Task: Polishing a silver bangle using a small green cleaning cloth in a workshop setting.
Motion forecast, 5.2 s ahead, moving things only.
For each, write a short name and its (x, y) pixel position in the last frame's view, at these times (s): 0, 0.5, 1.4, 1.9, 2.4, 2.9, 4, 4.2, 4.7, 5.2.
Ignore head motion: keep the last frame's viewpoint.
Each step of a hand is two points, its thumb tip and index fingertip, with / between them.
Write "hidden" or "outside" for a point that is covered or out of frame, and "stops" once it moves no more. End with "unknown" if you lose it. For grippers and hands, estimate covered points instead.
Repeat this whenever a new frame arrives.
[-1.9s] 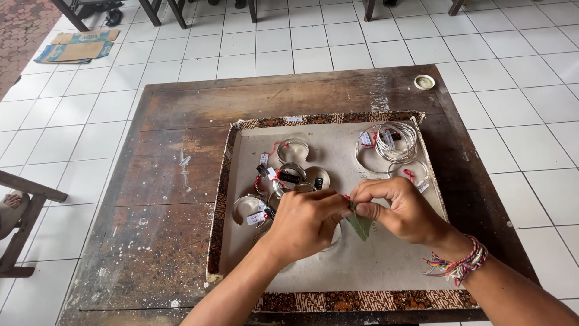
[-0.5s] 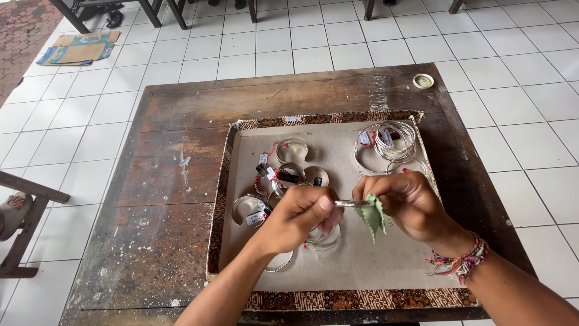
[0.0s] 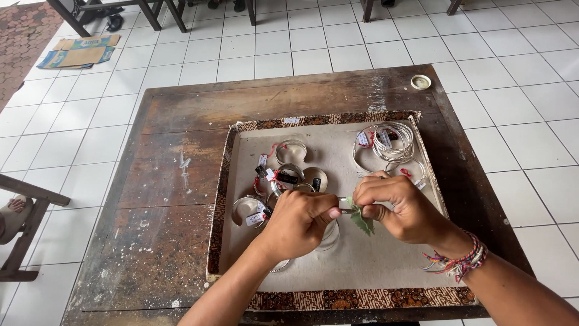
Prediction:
left hand: (341, 207)/(323, 224) (337, 200)/(341, 206) (335, 205)/(322, 220) (338, 213)/(335, 225) (326, 191)/(323, 220) (339, 217)/(338, 226) (341, 213)/(334, 224) (334, 196)/(327, 212) (339, 207)/(316, 228) (326, 192)/(335, 201)
right hand: (355, 209)/(362, 221) (358, 201)/(360, 220) (360, 212)/(365, 224) (350, 218)/(359, 226) (368, 203)/(368, 222) (343, 215)/(356, 227) (343, 215)/(355, 228) (352, 202)/(359, 222) (364, 204)/(368, 225) (359, 196)/(361, 220)

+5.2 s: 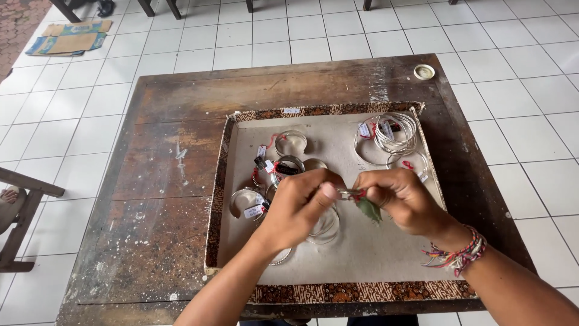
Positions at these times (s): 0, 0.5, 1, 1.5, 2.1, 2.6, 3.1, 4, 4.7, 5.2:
silver bangle: (349, 193) (352, 200) (349, 199) (352, 210) (349, 199) (350, 199) (350, 205) (355, 214) (350, 211) (352, 201)
small green cleaning cloth: (368, 208) (372, 217) (369, 222) (378, 224) (368, 212) (363, 214) (362, 229) (362, 202) (358, 220) (359, 223)
left hand: (330, 185)/(338, 195) (341, 197)/(318, 219) (347, 201)/(324, 221) (338, 206)/(319, 232) (343, 199)/(338, 213) (344, 198)/(337, 210) (347, 212)/(338, 230) (343, 223)/(335, 235) (347, 219)/(330, 235) (356, 214)/(337, 228)
right hand: (364, 190)/(365, 214) (363, 196)/(369, 218) (360, 206)/(370, 225) (388, 210)/(380, 232) (369, 200)/(371, 220) (360, 206)/(366, 218) (369, 228)/(368, 237) (389, 221)/(378, 229) (375, 228)/(371, 237) (363, 223)/(367, 226)

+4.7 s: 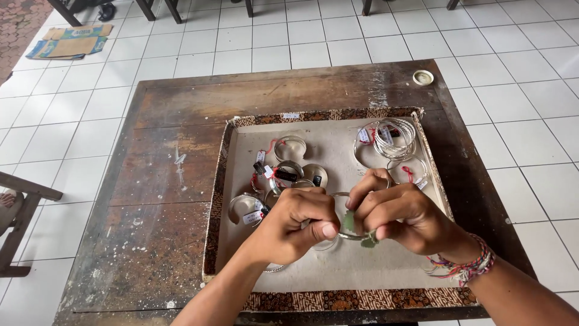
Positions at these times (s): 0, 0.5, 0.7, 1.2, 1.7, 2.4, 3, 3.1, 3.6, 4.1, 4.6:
silver bangle: (347, 217) (350, 207) (350, 211) (354, 220) (362, 236) (350, 183) (365, 196) (365, 192) (363, 202) (371, 202) (378, 203)
small green cleaning cloth: (356, 226) (357, 229) (358, 233) (374, 217) (366, 223) (365, 189) (351, 188) (354, 185) (353, 177) (366, 182) (359, 188)
left hand: (344, 225)/(328, 241) (354, 220)/(335, 234) (351, 225)/(339, 238) (342, 229)/(331, 244) (329, 235)/(331, 248) (338, 205)/(346, 212) (366, 221)/(374, 225) (356, 214)/(367, 220) (371, 224)/(368, 238) (370, 228)/(374, 235) (350, 225)/(374, 226)
right hand: (374, 235)/(369, 243) (361, 229)/(365, 231) (370, 235)/(368, 237) (392, 231)/(384, 238) (398, 228)/(378, 237) (368, 172)/(356, 180) (355, 184)/(354, 175) (359, 179)/(361, 168) (362, 182)/(362, 175) (379, 178)/(374, 171) (363, 181)/(364, 171)

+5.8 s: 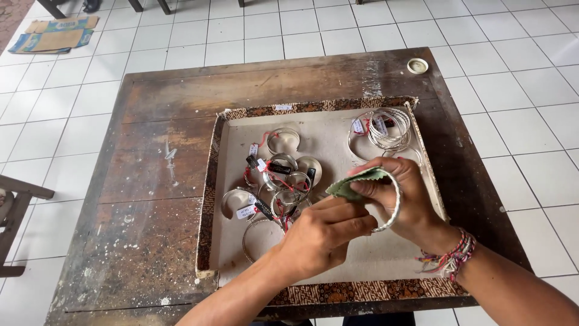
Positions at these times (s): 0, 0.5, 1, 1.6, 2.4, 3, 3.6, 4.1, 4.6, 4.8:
silver bangle: (377, 201) (358, 204) (379, 206) (347, 186) (368, 188) (364, 195) (363, 194) (357, 195) (345, 191) (346, 194)
small green cleaning cloth: (354, 185) (350, 182) (344, 193) (361, 176) (365, 178) (357, 171) (369, 176) (353, 177) (357, 199) (363, 209)
left hand: (345, 224)/(376, 223) (357, 215)/(359, 232) (371, 229)/(374, 227) (330, 190)/(341, 198) (347, 203)/(355, 206) (365, 215)/(367, 221) (358, 208)/(366, 215) (358, 210)/(353, 226) (336, 189)/(343, 192) (340, 192)/(348, 192)
right hand: (351, 185)/(351, 177) (369, 186)/(360, 183) (345, 188)/(344, 189) (366, 171)/(368, 164) (357, 176)/(354, 166) (370, 167)/(366, 159) (387, 166)/(375, 162) (372, 176)/(358, 160) (362, 192)/(356, 194) (354, 202)/(359, 208)

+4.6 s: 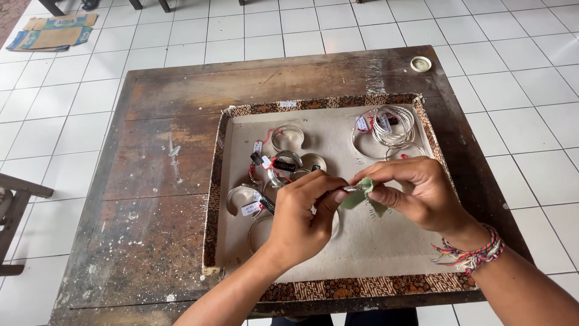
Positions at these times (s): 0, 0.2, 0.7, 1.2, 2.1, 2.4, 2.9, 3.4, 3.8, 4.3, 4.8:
silver bangle: (351, 188) (353, 191) (356, 194) (355, 191) (363, 184) (360, 185) (356, 187) (357, 193) (390, 209) (385, 201) (377, 196)
small green cleaning cloth: (364, 196) (369, 206) (385, 217) (376, 211) (377, 178) (365, 173) (359, 175) (356, 174) (360, 195) (369, 180) (350, 185)
left hand: (342, 186)/(349, 189) (346, 189)/(354, 189) (348, 195)/(355, 191) (352, 197)/(358, 194) (348, 197)/(352, 197) (354, 200)/(353, 197) (359, 206)/(357, 205) (360, 204)/(355, 206) (363, 226)/(381, 232) (372, 226)/(376, 219) (361, 218)/(376, 219)
right hand: (368, 189)/(362, 191) (361, 198)/(365, 205) (376, 199)/(381, 222) (367, 197)/(377, 217) (385, 179)/(382, 167) (370, 172)/(372, 161) (378, 193)/(362, 185) (377, 174)/(368, 171) (376, 189)/(365, 178) (395, 170)/(384, 163) (357, 183)/(363, 182)

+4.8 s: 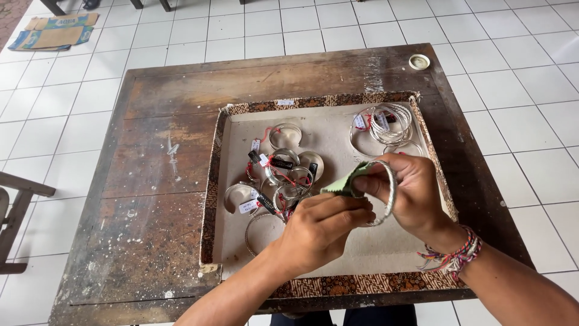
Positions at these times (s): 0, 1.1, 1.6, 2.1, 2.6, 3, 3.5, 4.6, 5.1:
silver bangle: (374, 194) (362, 192) (373, 190) (357, 179) (339, 176) (351, 191) (351, 199) (352, 197) (349, 192)
small green cleaning cloth: (347, 183) (356, 173) (338, 175) (365, 167) (357, 185) (368, 207) (359, 217) (364, 209) (360, 217)
left hand: (358, 215)/(372, 217) (364, 210)/(361, 224) (358, 211)/(370, 211) (340, 187)/(350, 186) (328, 177)/(336, 171) (351, 199)/(357, 189) (351, 203)/(350, 208) (353, 211)/(353, 211) (356, 211)/(356, 211)
right hand: (354, 181)/(360, 180) (374, 168)/(374, 165) (347, 182)/(348, 175) (379, 160)/(382, 153) (372, 177)/(362, 175) (360, 194)/(362, 202) (351, 207)/(354, 213) (367, 206)/(368, 212) (355, 207)/(362, 216)

